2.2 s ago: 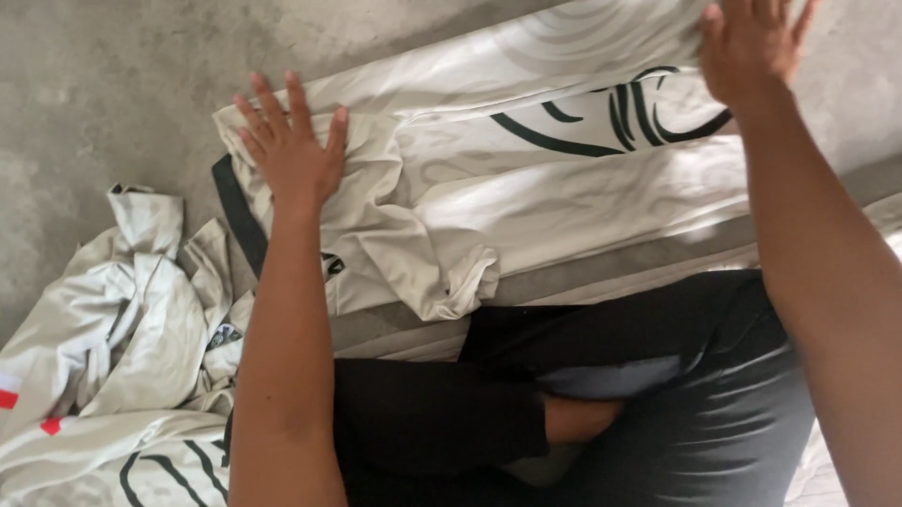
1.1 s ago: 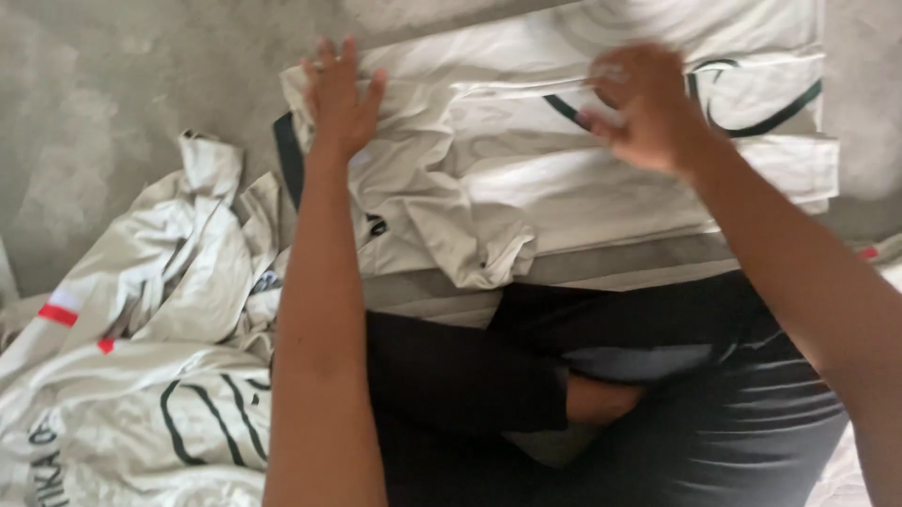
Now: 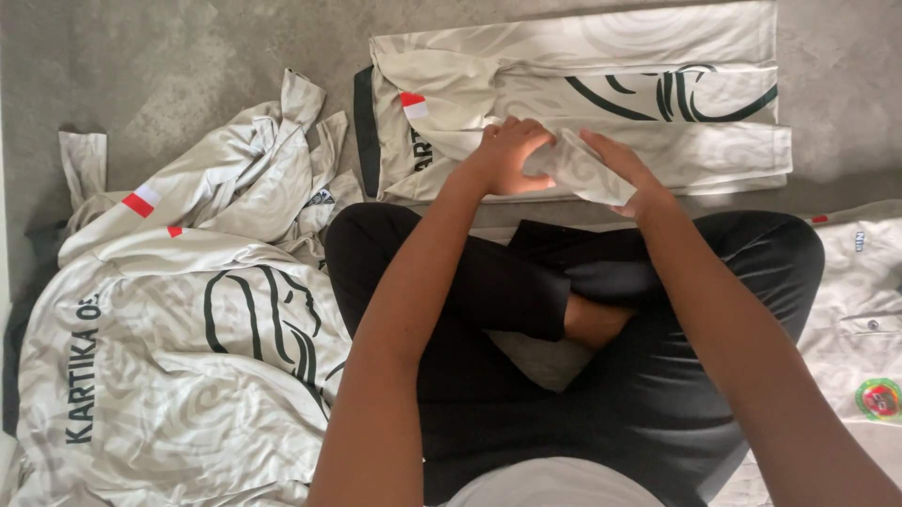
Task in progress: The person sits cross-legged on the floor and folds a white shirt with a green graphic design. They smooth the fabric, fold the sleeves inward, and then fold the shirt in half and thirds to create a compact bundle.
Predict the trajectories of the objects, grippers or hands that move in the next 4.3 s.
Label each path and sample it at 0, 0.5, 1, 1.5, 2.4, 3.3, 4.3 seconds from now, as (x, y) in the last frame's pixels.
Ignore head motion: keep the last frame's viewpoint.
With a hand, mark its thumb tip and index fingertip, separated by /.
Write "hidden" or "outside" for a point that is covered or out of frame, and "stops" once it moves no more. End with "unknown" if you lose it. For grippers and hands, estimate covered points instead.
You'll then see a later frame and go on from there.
left hand: (555, 190)/(554, 147) (470, 140)/(467, 105) (458, 92)/(451, 99) (440, 60)/(434, 69) (401, 60)/(413, 65) (392, 45)/(398, 36) (423, 43)/(411, 33)
right hand: (618, 192)/(583, 143) (626, 159)/(633, 147) (655, 52)/(647, 48) (698, 46)/(705, 47) (691, 66)/(696, 65) (764, 26)/(774, 13) (728, 30)/outside

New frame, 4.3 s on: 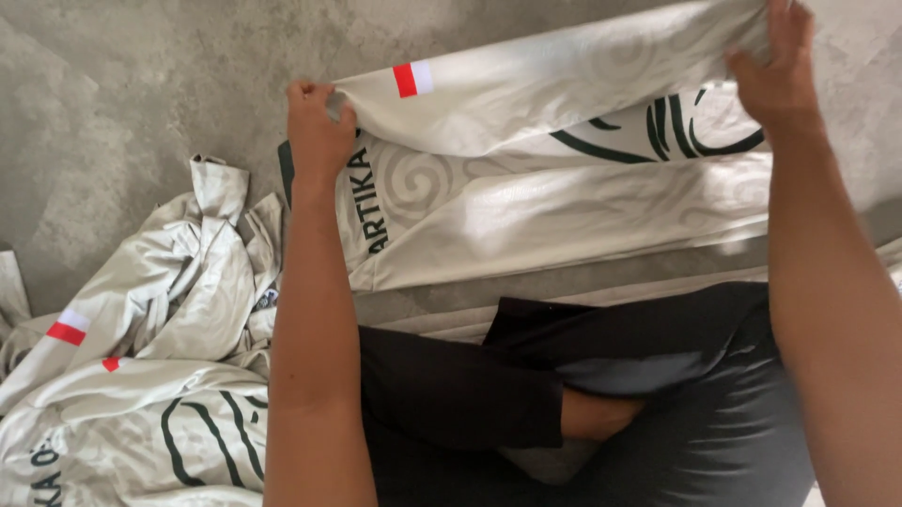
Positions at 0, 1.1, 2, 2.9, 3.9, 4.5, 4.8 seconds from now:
white shirt with green graphic: (557, 152) (548, 153) (547, 148) (532, 165) (542, 154) (551, 149) (562, 150)
left hand: (348, 103)/(332, 89) (420, 114)/(388, 88) (425, 117)/(391, 84) (451, 122)/(407, 83) (432, 123)/(377, 85) (410, 110)/(358, 81) (329, 107)/(295, 86)
right hand: (730, 56)/outside (757, 23)/(747, 28) (729, 26)/(744, 8) (608, 93)/(629, 40) (618, 92)/(623, 46) (663, 66)/(682, 20) (662, 69)/(683, 21)

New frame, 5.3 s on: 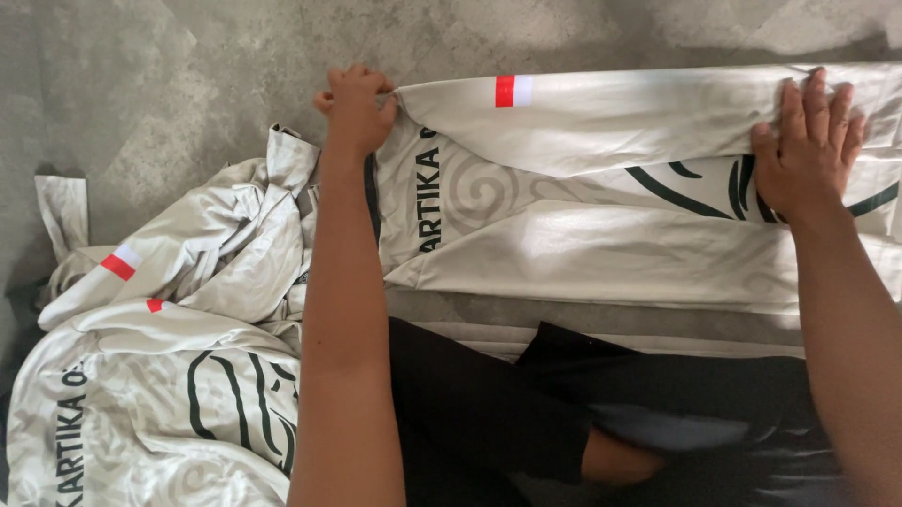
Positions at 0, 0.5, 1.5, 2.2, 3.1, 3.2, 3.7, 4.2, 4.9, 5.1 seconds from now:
white shirt with green graphic: (641, 190) (637, 190) (636, 189) (616, 183) (634, 194) (630, 194) (629, 190) (625, 185) stops
left hand: (390, 98)/(395, 95) (397, 119)/(396, 121) (409, 90)/(396, 105) (531, 172)/(531, 168) (593, 188)/(580, 172) (585, 209)/(569, 201) (573, 216)/(560, 210) (580, 177)/(577, 169) (557, 166)/(562, 160) (585, 176)/(574, 164)
right hand: (760, 124)/(793, 80) (756, 126)/(794, 79) (763, 127)/(792, 86) (813, 126)/(829, 125) (856, 238)/(854, 217) (870, 252)/(860, 233) (871, 237)/(867, 224) (837, 137)/(900, 115) (846, 148)/(877, 150) (865, 152)/(895, 150)

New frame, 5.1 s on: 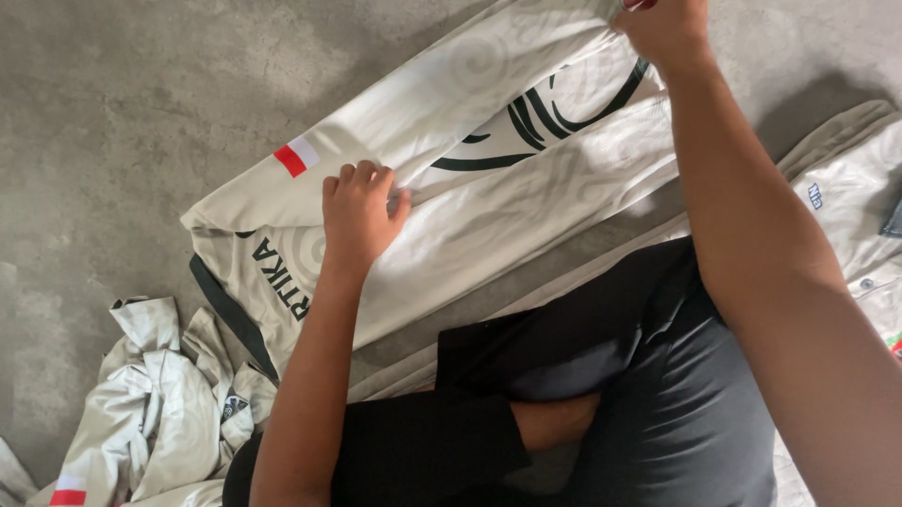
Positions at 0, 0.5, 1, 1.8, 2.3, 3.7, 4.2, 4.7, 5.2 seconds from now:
white shirt with green graphic: (440, 172) (447, 176) (465, 178) (464, 186) (461, 181) (403, 201) stops
left hand: (403, 188)/(385, 185) (520, 84)/(493, 44) outside outside/(581, 2) outside (523, 83)/(499, 38) (526, 63)/(514, 13) (536, 90)/(513, 40) (531, 98)/(510, 48)
right hand: (624, 26)/(640, 14) (587, 24)/(593, 13) (665, 121)/(676, 116) (661, 115)/(673, 112) (639, 117)/(660, 118) (561, 94)/(569, 99) (521, 175)/(557, 179) (534, 184)/(560, 179) (517, 80)/(522, 58)

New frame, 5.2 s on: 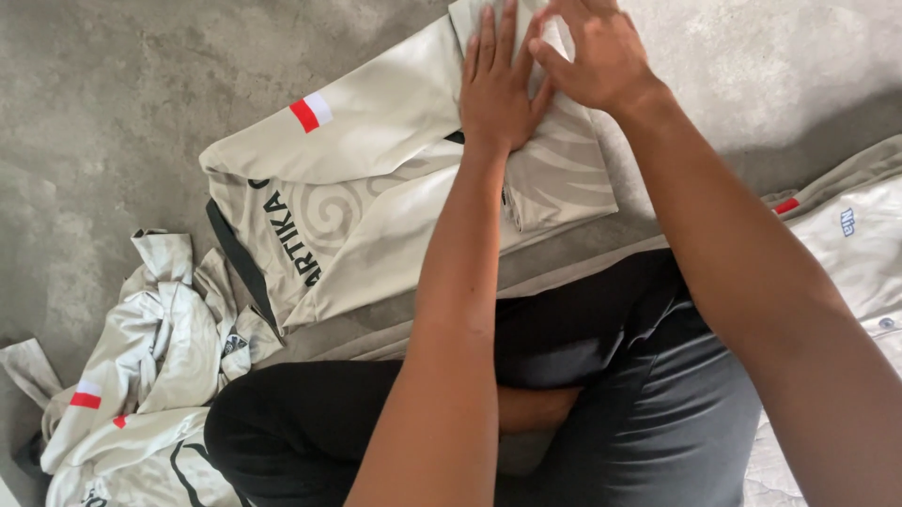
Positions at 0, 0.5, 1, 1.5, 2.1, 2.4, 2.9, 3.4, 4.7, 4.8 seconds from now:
white shirt with green graphic: (409, 162) (412, 165) (408, 170) (402, 168) (396, 171) (393, 172) (384, 179) (388, 179) (444, 159) (446, 156)
left hand: (553, 72)/(537, 14) (533, 64)/(524, 13) (542, 167)/(528, 143) (529, 214)/(532, 218) (582, 226)/(568, 209) (576, 216)/(568, 208) (559, 213)/(561, 219) (591, 228)/(569, 217) (645, 170)/(641, 157) (653, 175)/(649, 161)
right hand: (534, 48)/(544, 25) (515, 53)/(525, 6) (520, 46)/(519, 38) (571, 35)/(599, 47) (536, 48)/(555, 26) (538, 78)/(538, 34) (525, 95)/(514, 40) (538, 88)/(526, 43) (621, 77)/(610, 18) (623, 74)/(615, 13)

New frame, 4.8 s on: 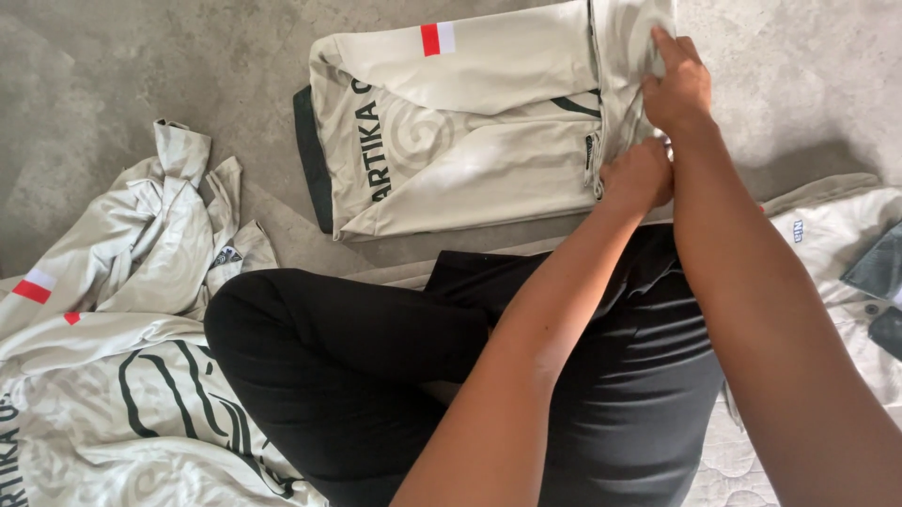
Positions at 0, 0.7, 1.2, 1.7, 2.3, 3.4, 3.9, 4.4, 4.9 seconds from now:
white shirt with green graphic: (488, 120) (434, 132) (399, 146) (356, 148) (369, 143) (470, 136) (473, 119) (468, 111) (467, 119)
left hand: (666, 163)/(661, 156) (521, 187)/(497, 193) (377, 216)/(375, 218) (329, 228)/(326, 239) (381, 210)/(390, 188) (369, 116)/(358, 119) (382, 106)/(370, 94) (367, 80)/(362, 73) (371, 86)/(368, 86)
right hand: (654, 78)/(658, 26) (511, 76)/(493, 45) (376, 97)/(386, 93) (278, 113)/(293, 84) (414, 91)/(419, 46) (530, 77)/(539, 43) (549, 31)/(565, 28) (562, 22)/(552, 15) (541, 66)/(538, 23)

